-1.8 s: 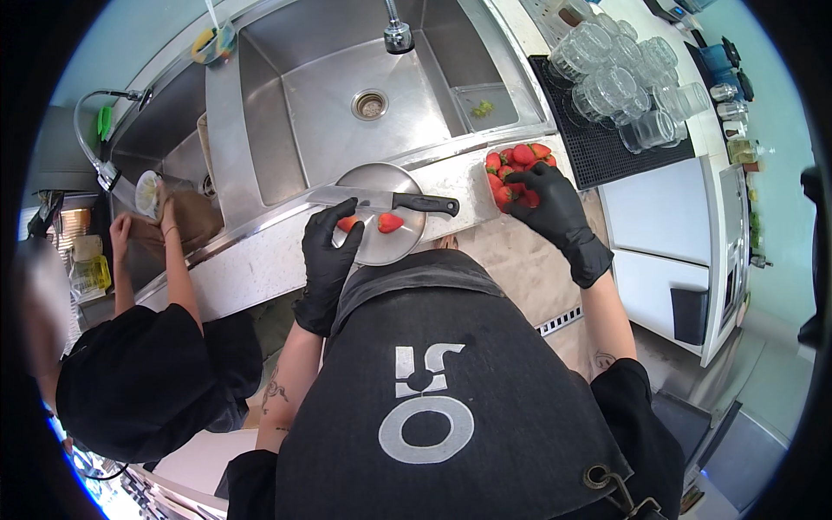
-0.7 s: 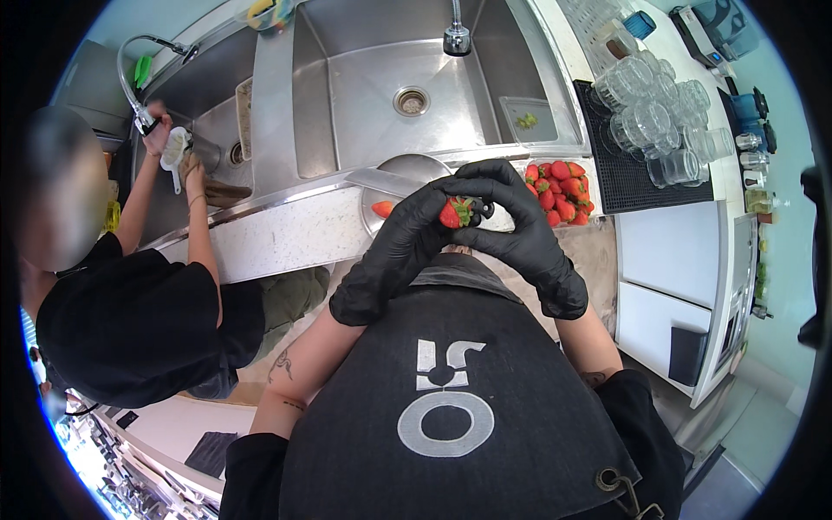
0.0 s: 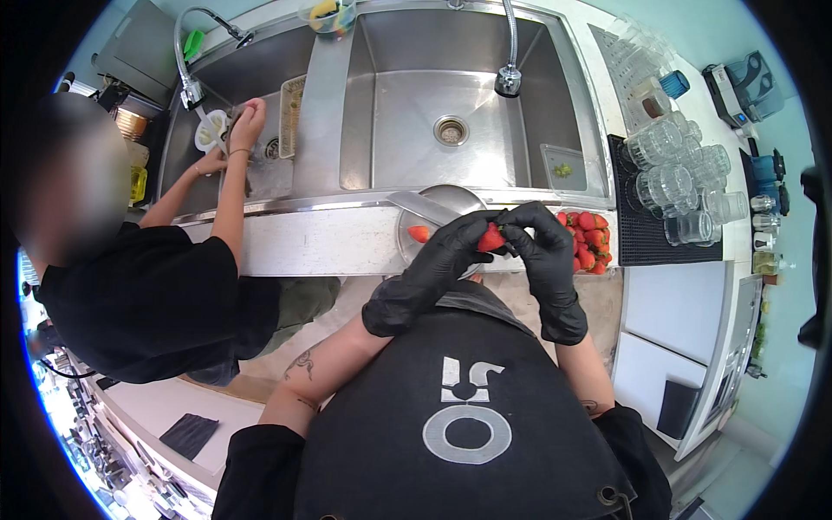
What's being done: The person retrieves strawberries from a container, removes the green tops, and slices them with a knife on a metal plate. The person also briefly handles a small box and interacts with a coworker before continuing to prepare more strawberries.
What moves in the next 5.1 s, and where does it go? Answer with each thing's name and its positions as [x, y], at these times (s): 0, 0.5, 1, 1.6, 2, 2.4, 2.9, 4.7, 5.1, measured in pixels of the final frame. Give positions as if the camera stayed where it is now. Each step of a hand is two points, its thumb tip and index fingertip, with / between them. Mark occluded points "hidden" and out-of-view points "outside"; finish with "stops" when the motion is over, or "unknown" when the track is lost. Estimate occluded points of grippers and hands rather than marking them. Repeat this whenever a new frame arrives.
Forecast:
red strawberry: [490, 238] [492, 231] [508, 231] [490, 199] [490, 197] [496, 203] [425, 203] hidden hidden
green strawberry top: [502, 234] [503, 222] [538, 195] [569, 169] hidden hidden hidden hidden hidden
left hand: [487, 232]/[502, 218] [482, 216]/[505, 216] [503, 218]/[517, 219] [479, 198]/[490, 179] [481, 199]/[485, 172] [487, 206]/[491, 176] [428, 213]/[421, 184] [493, 256]/[499, 209] [490, 249]/[488, 194]
right hand: [502, 232]/[502, 220] [505, 224]/[506, 216] [522, 220]/[523, 212] [579, 178]/[581, 168] [558, 199]/[560, 183] [513, 223]/[518, 199] [563, 185]/[565, 178] [501, 274]/[506, 220] [512, 238]/[514, 220]

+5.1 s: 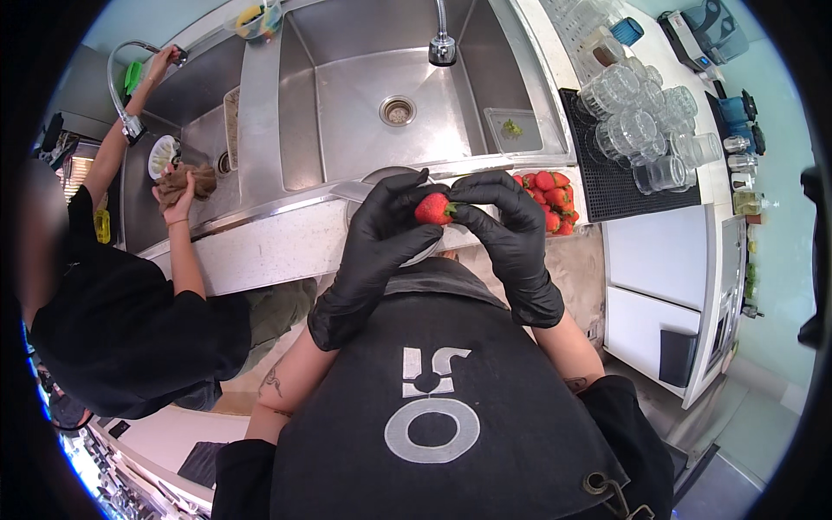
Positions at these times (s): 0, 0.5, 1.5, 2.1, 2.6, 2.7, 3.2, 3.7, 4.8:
red strawberry: [434, 209] [437, 217] [384, 240] hidden hidden hidden hidden hidden [382, 238]
red strawberry: hidden hidden hidden [544, 217] [464, 219] [460, 219] [452, 218] [455, 222] [377, 210]
left hand: [433, 230]/[422, 172] [429, 212]/[445, 195] [384, 230]/[386, 206] [461, 221]/[464, 189] [446, 210]/[460, 198] [440, 208]/[457, 198] [431, 203]/[452, 203] [449, 219]/[463, 206] [378, 221]/[384, 198]
right hand: [454, 214]/[453, 194] [455, 205]/[455, 194] [547, 208]/[553, 198] [536, 229]/[547, 206] [480, 229]/[481, 208] [474, 232]/[476, 203] [464, 227]/[462, 199] [469, 208]/[469, 200] [564, 195]/[566, 186]

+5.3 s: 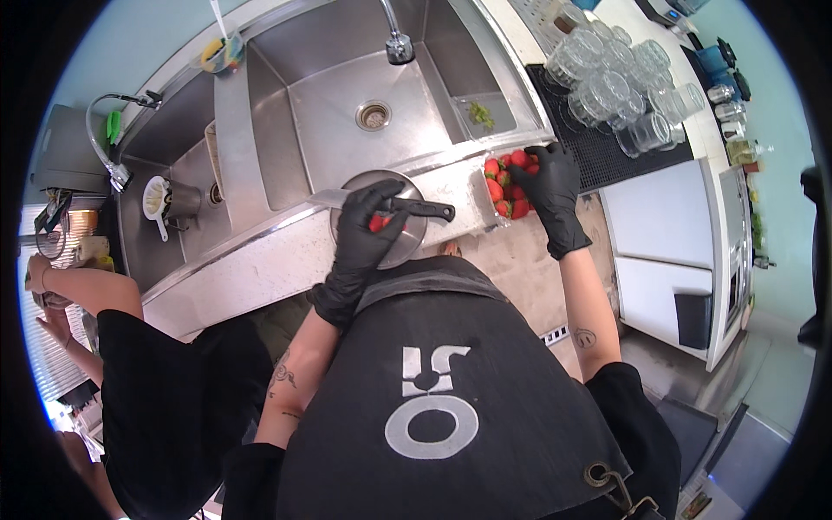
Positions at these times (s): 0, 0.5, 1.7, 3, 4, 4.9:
large red strawberry: [530, 169] [522, 155] [394, 244] [378, 235] [392, 245] [392, 245]
red strawberry: hidden hidden hidden hidden [535, 180] [404, 217]
green strawberry top: hidden [510, 156] [408, 237] [483, 122] hidden hidden
left hand: [401, 214]/[397, 185] [454, 215]/[443, 173] [404, 270]/[406, 223] [374, 225]/[388, 212] [400, 250]/[395, 212] [386, 212]/[403, 192]
right hand: [515, 166]/[530, 154] [535, 158]/[517, 156] [414, 259]/[400, 222] [496, 129]/[497, 121] [532, 194]/[541, 170] [420, 227]/[416, 202]

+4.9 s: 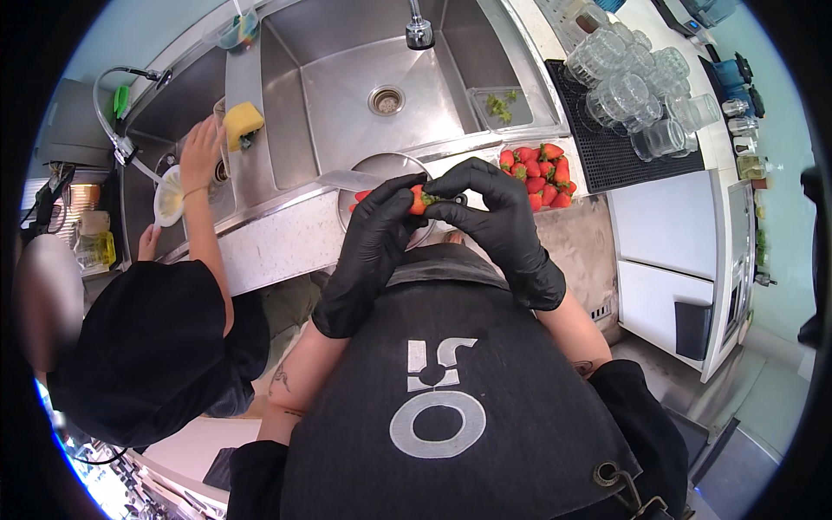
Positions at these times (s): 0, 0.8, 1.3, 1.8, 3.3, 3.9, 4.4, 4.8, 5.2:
red strawberry: [419, 200] [410, 197] [407, 169] stops
red strawberry: hidden hidden hidden hidden [443, 198] [436, 197] [383, 167] stops
green strawberry top: [429, 199] [461, 153] hidden hidden hidden hidden hidden hidden hidden
green strawberry top: hidden hidden hidden hidden [456, 192] [446, 188] [504, 118] hidden hidden
left hand: [400, 194]/[418, 175] [395, 179]/[420, 177] [410, 178]/[418, 161] [417, 178]/[418, 155] [415, 183]/[446, 178] [445, 205]/[460, 193] [389, 182]/[392, 151] [386, 177]/[387, 146] [410, 187]/[411, 159]
right hand: [435, 211]/[432, 186] [464, 159]/[462, 149] [531, 112]/[526, 106] [555, 183]/[573, 173] [449, 215]/[443, 174] [452, 194]/[447, 185] [512, 123]/[509, 111] [546, 113]/[541, 101] [555, 167]/[566, 157]

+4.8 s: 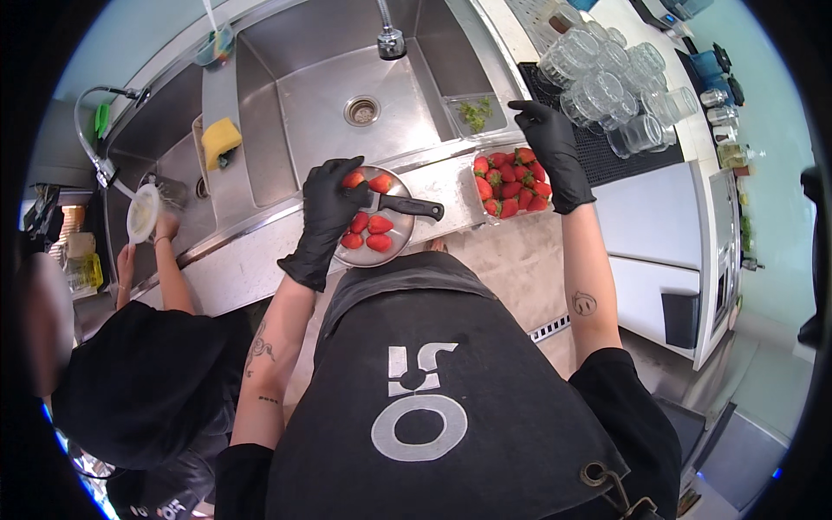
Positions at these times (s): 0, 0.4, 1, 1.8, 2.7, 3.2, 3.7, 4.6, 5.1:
red strawberry: hidden hidden hidden hidden [502, 188] [443, 200] [402, 207] [346, 210] [321, 220]
green strawberry top: hidden hidden hidden hidden hidden hidden [421, 204] [462, 140] hidden
left hand: [362, 190]/[362, 159] [386, 199]/[385, 172] [400, 208]/[402, 183] [419, 202]/[421, 178] [429, 215]/[436, 193] [428, 199]/[438, 182] [400, 204]/[415, 183] [357, 211]/[363, 197] [330, 229]/[319, 205]
right hand: [520, 117]/[514, 105] [531, 170]/[542, 159] [514, 161]/[528, 152] [507, 173]/[512, 154] [503, 198]/[501, 175] [436, 214]/[435, 175] [415, 225]/[405, 184] [464, 143]/[461, 132] [484, 108]/[478, 89]

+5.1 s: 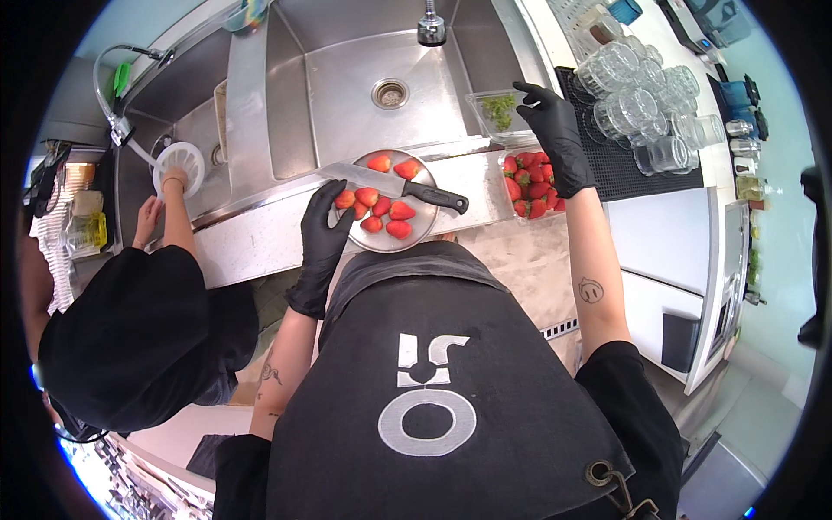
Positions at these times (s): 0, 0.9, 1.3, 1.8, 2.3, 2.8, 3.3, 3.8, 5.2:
red strawberry: hidden hidden [539, 208] [536, 189] [461, 199] [442, 199] [429, 204] [371, 225] hidden
green strawberry top: hidden hidden hidden hidden [476, 197] [455, 194] [459, 186] hidden hidden
left hand: [350, 209]/[341, 182] [333, 209]/[324, 191] [360, 192]/[355, 169] [445, 196]/[457, 181] [458, 216]/[464, 183] [448, 216]/[451, 172] [430, 205]/[451, 193] [386, 236]/[380, 205] [422, 204]/[420, 177]
right hand: [521, 107]/[517, 87] [537, 216]/[544, 200] [532, 216]/[545, 204] [532, 202]/[548, 187] [465, 226]/[470, 173] [459, 205]/[455, 183] [466, 185]/[461, 172] [531, 130]/[526, 111] [515, 199]/[524, 190]

